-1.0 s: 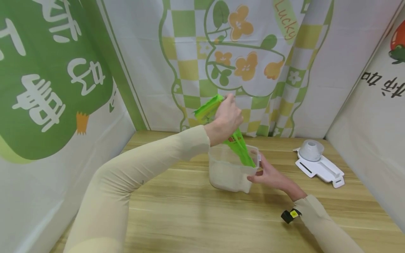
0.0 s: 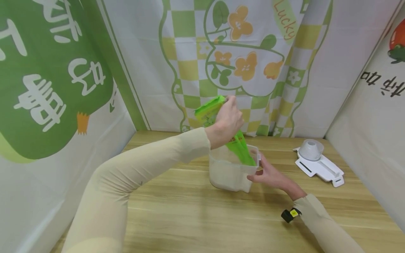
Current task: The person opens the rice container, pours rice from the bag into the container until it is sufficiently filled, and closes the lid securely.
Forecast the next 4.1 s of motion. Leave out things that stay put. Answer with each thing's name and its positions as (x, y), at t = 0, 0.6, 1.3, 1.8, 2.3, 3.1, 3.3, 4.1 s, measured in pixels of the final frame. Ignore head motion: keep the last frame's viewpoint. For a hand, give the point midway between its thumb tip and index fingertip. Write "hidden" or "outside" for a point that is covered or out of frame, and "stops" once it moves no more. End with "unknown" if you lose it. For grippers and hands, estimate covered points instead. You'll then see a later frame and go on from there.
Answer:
green rice bag: (233, 138) (233, 139) (227, 137) (218, 133) (213, 138) (203, 142) (201, 142) (185, 148)
left hand: (223, 122) (222, 121) (215, 122) (205, 120) (201, 127) (190, 138) (189, 137) (171, 149)

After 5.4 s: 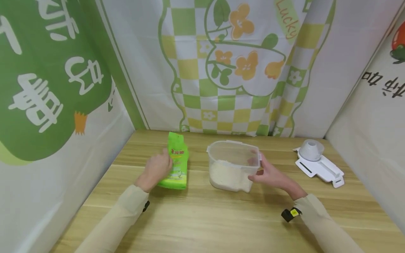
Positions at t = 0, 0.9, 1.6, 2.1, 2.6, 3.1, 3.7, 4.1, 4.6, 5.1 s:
green rice bag: (177, 163) (174, 171) (173, 167) stops
left hand: (164, 158) (160, 164) (178, 159) (201, 156) (210, 156) (212, 154) stops
right hand: (243, 162) (243, 162) (244, 162) (245, 162) (250, 167) (264, 158) (294, 148) (306, 150) (311, 155) (312, 158)

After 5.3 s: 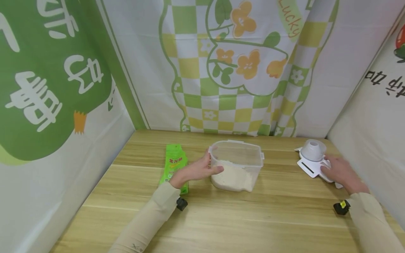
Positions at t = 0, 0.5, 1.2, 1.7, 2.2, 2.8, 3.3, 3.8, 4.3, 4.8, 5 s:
clear plastic rice container: (236, 166) (236, 166) (236, 166) (236, 166) (236, 167) (236, 166) (236, 166) (235, 169) (234, 174) stops
white lid with measuring cup: (317, 161) (318, 161) (317, 159) (312, 153) (298, 145) (279, 139) (266, 139) (249, 143) (234, 149) (230, 151) (229, 152)
right hand: (314, 160) (316, 161) (318, 161) (312, 154) (298, 148) (282, 140) (271, 138) (256, 142) (242, 145) (237, 146) (236, 146)

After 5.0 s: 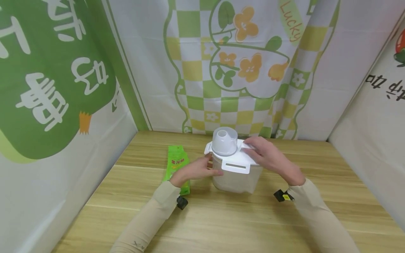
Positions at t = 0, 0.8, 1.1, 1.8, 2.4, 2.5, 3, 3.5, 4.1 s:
left hand: (216, 162) (216, 163) (214, 161) (207, 146) (214, 148) (214, 148) (217, 149) stops
right hand: (238, 148) (238, 150) (238, 149) (242, 149) (249, 149) (250, 149) (257, 152) (247, 160) (241, 160)

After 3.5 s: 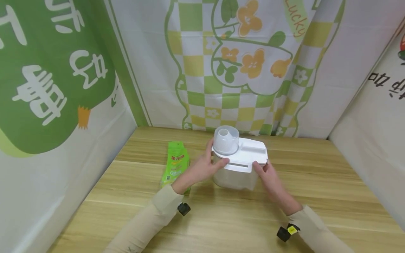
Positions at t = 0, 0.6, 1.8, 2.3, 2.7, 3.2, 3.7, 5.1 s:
right hand: (248, 157) (242, 157) (240, 157) (253, 150) (257, 145) (251, 148) (248, 151) (244, 160)

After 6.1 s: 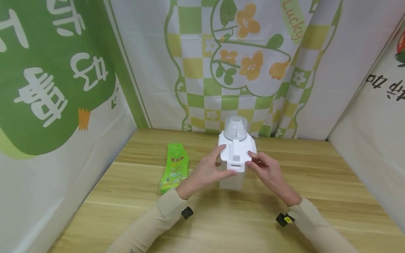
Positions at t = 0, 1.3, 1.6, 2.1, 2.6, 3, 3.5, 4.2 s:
right hand: (241, 159) (239, 164) (239, 164) (238, 164) (240, 162) (242, 161) (248, 156) (248, 152)

